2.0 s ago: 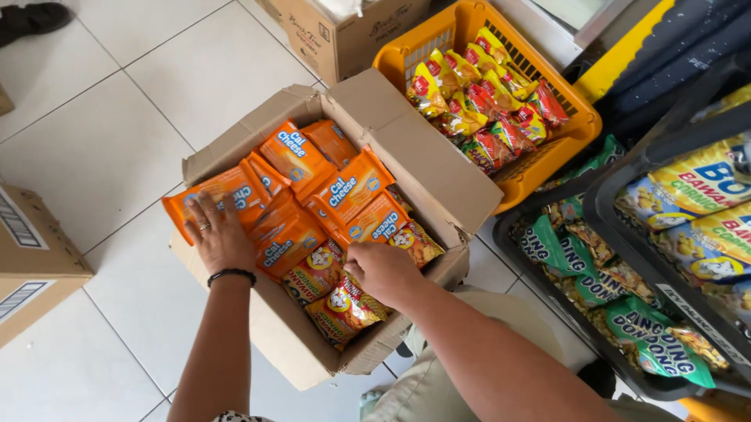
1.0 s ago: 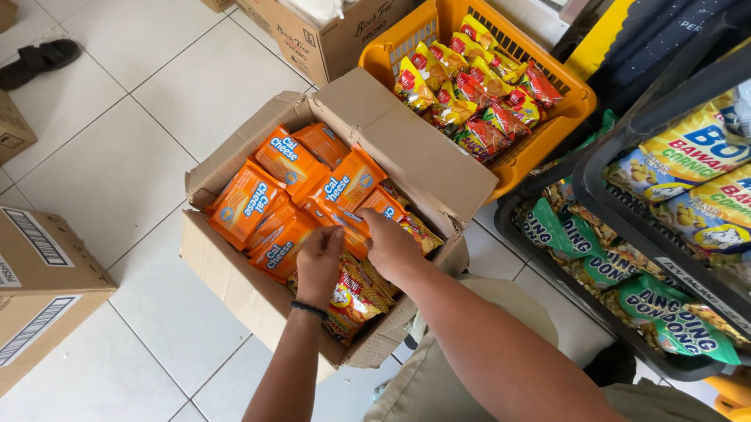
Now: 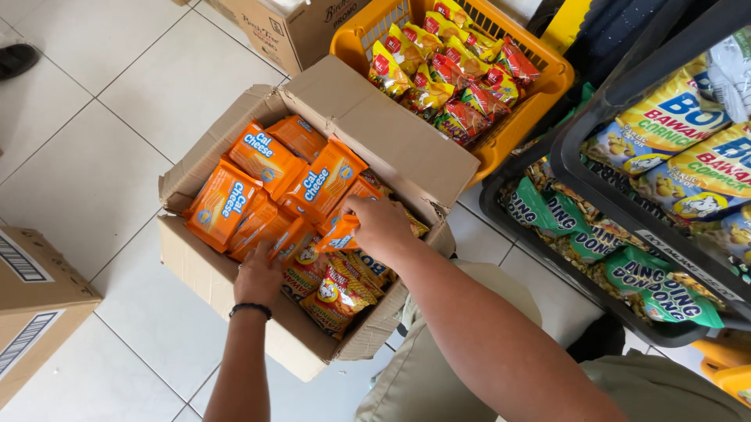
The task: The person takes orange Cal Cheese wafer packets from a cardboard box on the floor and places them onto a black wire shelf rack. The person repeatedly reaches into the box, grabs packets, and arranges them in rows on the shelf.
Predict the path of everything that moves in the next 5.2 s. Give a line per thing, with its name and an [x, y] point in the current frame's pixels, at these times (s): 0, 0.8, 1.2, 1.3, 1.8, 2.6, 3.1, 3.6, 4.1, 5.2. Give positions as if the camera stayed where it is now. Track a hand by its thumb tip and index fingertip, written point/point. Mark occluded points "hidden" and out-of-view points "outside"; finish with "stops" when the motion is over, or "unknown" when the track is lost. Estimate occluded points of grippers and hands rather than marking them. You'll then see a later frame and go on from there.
orange Cal Cheese wafer packet: [341, 233] [313, 238] [335, 243] [362, 237] outside hidden outside outside outside outside
orange Cal Cheese wafer packet: [289, 240] [258, 271] [285, 265] [313, 265] hidden outside outside outside outside outside
left hand: [280, 259]/[271, 244] [242, 257]/[260, 236] [272, 256]/[278, 229] [279, 252]/[289, 225] [574, 280]/[588, 213] unknown
right hand: [355, 230]/[347, 214] [335, 216]/[340, 190] [359, 214]/[359, 198] [390, 210]/[390, 199] outside unknown

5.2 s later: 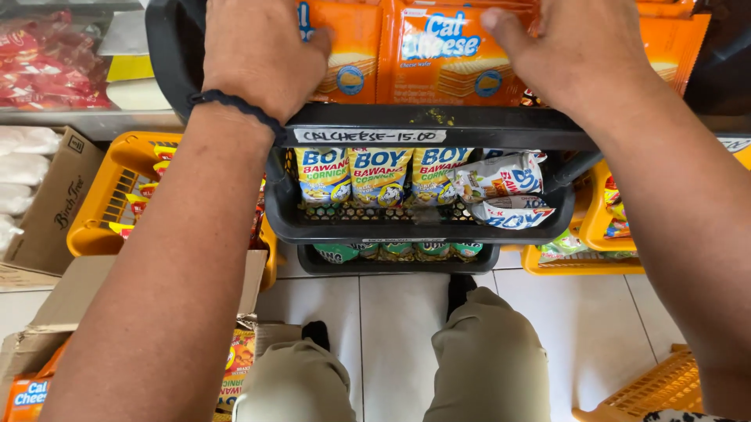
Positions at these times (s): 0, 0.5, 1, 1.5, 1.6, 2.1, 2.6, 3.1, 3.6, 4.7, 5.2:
orange Cal Cheese wafer packet: [455, 53] [458, 52] [449, 38] stops
orange Cal Cheese wafer packet: [329, 54] [343, 64] hidden hidden hidden hidden hidden hidden hidden hidden hidden
orange Cal Cheese wafer packet: hidden hidden hidden [154, 363] [154, 363] [154, 363] [141, 380] [134, 420] [181, 376] [137, 354] [129, 395]
orange Cal Cheese wafer packet: hidden hidden hidden hidden hidden hidden hidden [121, 384] [163, 370] [119, 417] outside
left hand: [334, 39]/[305, 2] [320, 22]/[304, 35] [182, 334]/[174, 327] [156, 418]/[147, 411] [156, 414]/[147, 411] [145, 390]/[133, 403] [132, 376]/[128, 378] outside/[151, 411] [163, 397]/[145, 392] outside outside
right hand: [490, 24]/[539, 21] [500, 81]/[497, 57] [220, 340]/[214, 331] [149, 418]/[137, 411] [130, 419]/[130, 407] [123, 400]/[131, 393] [136, 384]/[141, 372] [139, 380]/[136, 330] [183, 357]/[183, 339] [160, 334]/[160, 318] [150, 356]/[144, 348]

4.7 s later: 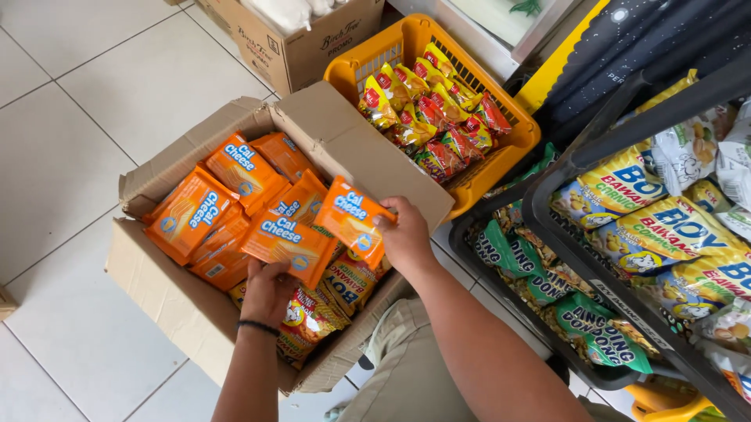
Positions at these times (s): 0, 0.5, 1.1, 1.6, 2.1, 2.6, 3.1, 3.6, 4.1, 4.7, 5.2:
orange Cal Cheese wafer packet: [357, 219] [348, 251] [454, 250] outside outside outside outside outside outside outside outside
orange Cal Cheese wafer packet: [290, 246] [248, 241] [301, 223] [612, 275] outside outside outside outside stops
left hand: [286, 261]/[277, 245] [252, 261]/[249, 236] [276, 244]/[271, 214] [574, 272]/[593, 195] outside outside outside outside outside outside outside
right hand: [376, 218]/[383, 204] [374, 233]/[370, 222] [493, 248]/[493, 235] outside outside outside outside outside outside outside outside

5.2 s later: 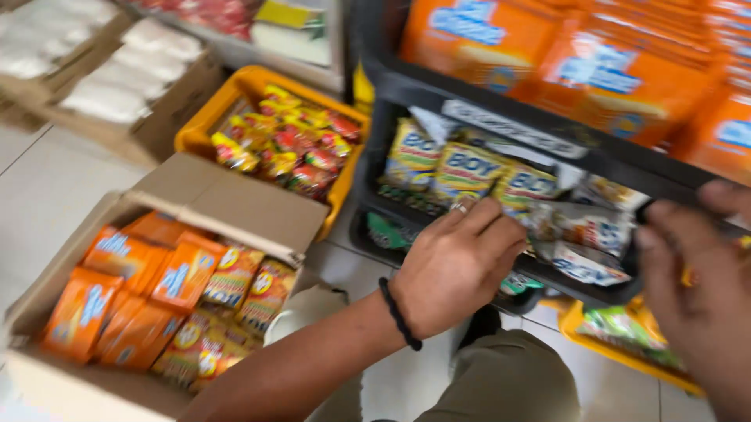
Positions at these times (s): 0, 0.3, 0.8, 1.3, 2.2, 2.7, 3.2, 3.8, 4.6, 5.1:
orange Cal Cheese wafer packet: [184, 273] [184, 273] [184, 273] [184, 273] [182, 255] [204, 274] [202, 273] [213, 269] [210, 254] [251, 190]
orange Cal Cheese wafer packet: [82, 312] [82, 312] [82, 312] [82, 312] [82, 312] [82, 312] [96, 289] [135, 298] [159, 309] [201, 249]
left hand: [512, 252]/[519, 243] [328, 283]/[325, 278] [209, 299]/[205, 296] [201, 280]/[200, 289] [192, 281]/[199, 284] [192, 297]/[203, 303] [133, 305]/[95, 298] [166, 303]/[122, 301] [130, 321]/[133, 308] [171, 265]/[176, 241]
right hand: [666, 242]/[681, 225] [356, 279]/[342, 260] [197, 292]/[192, 285] [201, 269]/[205, 267] [193, 241]/[214, 228] [207, 255]/[215, 232] [210, 255]/[210, 248] [216, 256]/[216, 246] [222, 238]/[223, 230] [279, 190]/[284, 177]

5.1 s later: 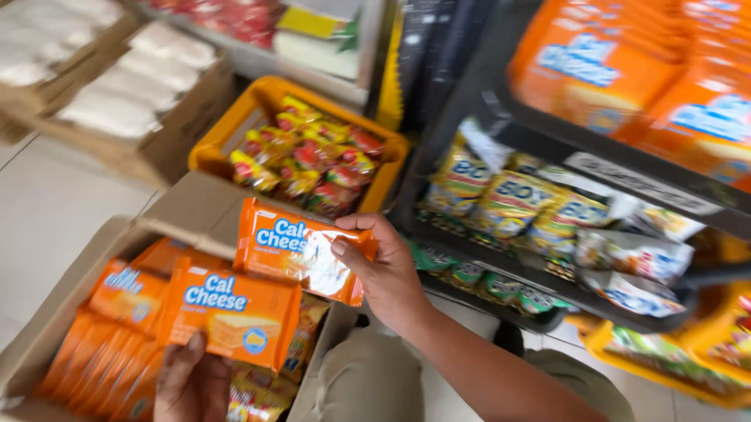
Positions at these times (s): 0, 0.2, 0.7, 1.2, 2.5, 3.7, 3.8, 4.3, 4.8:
orange Cal Cheese wafer packet: [305, 250] [412, 227] [683, 166] [674, 99] [658, 83] hidden hidden hidden hidden
orange Cal Cheese wafer packet: [229, 311] [301, 283] [460, 234] [513, 201] [592, 165] [624, 92] [627, 90] hidden hidden
left hand: [198, 337]/[198, 304] [279, 301]/[270, 257] [473, 244]/[450, 195] [509, 206]/[484, 169] [551, 209]/[524, 171] [555, 199]/[539, 173] [545, 198]/[531, 174] [339, 192]/[333, 196] [200, 327]/[199, 324]
right hand: [337, 246]/[339, 229] [464, 235]/[466, 213] outside [732, 105]/outside [721, 168]/[715, 129] [670, 111]/[708, 55] [664, 123]/[721, 57] [386, 246]/[379, 218] [217, 336]/[212, 315]

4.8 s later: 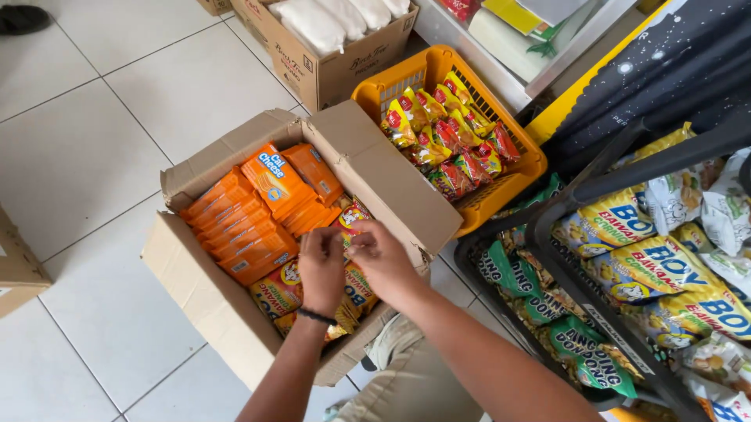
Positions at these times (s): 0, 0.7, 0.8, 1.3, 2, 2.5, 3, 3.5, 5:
orange Cal Cheese wafer packet: [276, 179] [292, 190] [302, 208] [325, 250] [356, 242] [364, 239] [370, 235] [373, 228] [326, 249]
orange Cal Cheese wafer packet: hidden [281, 173] [281, 173] [281, 173] [281, 173] [278, 179] [290, 187] [299, 201] [259, 225]
left hand: [338, 236]/[337, 232] [298, 221]/[296, 195] [308, 237]/[303, 211] [297, 257]/[301, 247] [349, 285]/[346, 259] [288, 215]/[281, 188] [312, 218]/[306, 201] [309, 220]/[279, 163] [259, 242]/[260, 220]
right hand: [350, 250]/[352, 231] [357, 258]/[357, 254] [357, 256]/[358, 252] [354, 240]/[364, 222] [359, 236]/[357, 230] [366, 236]/[373, 230] [373, 229]/[382, 224] [372, 245]/[387, 220] [361, 266]/[353, 225]

